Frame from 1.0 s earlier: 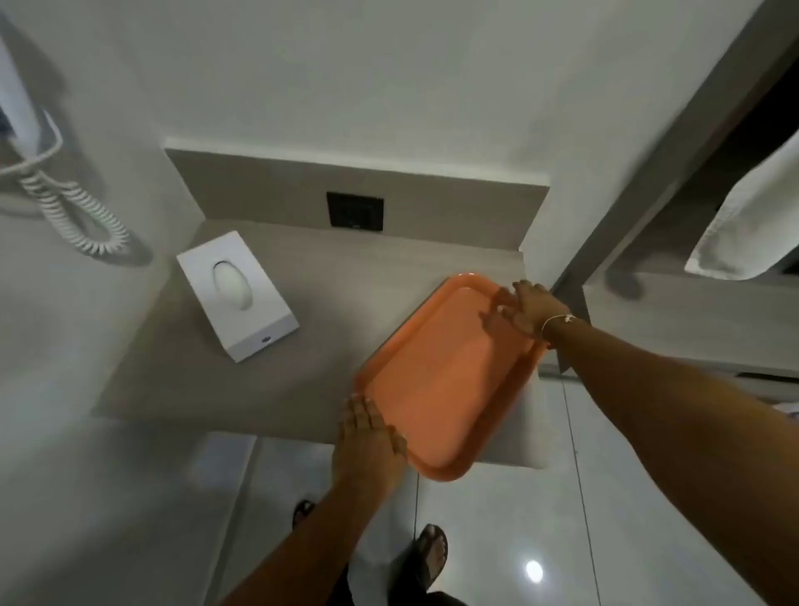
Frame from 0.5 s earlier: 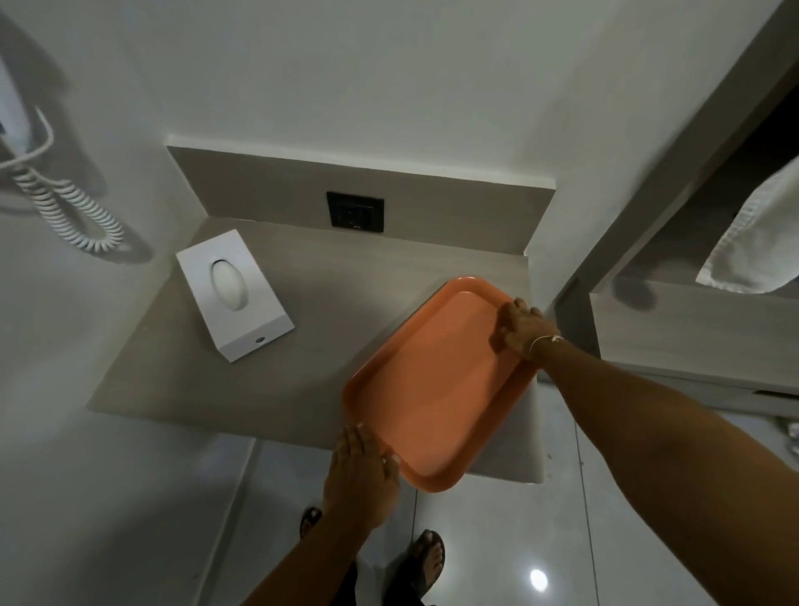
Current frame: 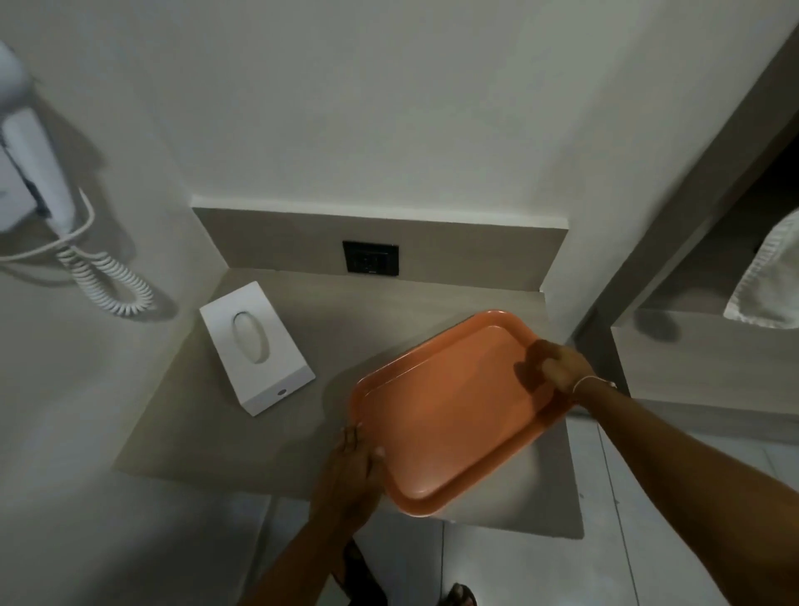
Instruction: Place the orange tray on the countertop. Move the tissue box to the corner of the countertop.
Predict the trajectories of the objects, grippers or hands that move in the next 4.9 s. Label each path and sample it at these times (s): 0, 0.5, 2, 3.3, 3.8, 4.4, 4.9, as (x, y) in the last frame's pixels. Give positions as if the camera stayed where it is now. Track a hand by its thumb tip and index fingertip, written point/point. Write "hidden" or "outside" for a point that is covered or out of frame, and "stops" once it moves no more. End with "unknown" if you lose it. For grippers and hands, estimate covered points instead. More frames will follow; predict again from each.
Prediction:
orange plastic tray: (458, 411) (432, 338) (408, 325) stops
white tissue box: (255, 346) (255, 346) (255, 346) (253, 341) (238, 322) (233, 303) (218, 298)
left hand: (378, 445)/(368, 424) (341, 311)/(341, 315) (373, 391)/(356, 353) (240, 358)/(218, 342) (214, 332)/(205, 315) (206, 306)/(206, 291) (207, 400)/(195, 390)
right hand: (529, 357)/(528, 362) (521, 347)/(511, 341) (429, 393)/(449, 360) (270, 342)/(268, 311) (257, 335)/(259, 297) (231, 323)/(243, 290) (244, 380)/(224, 347)

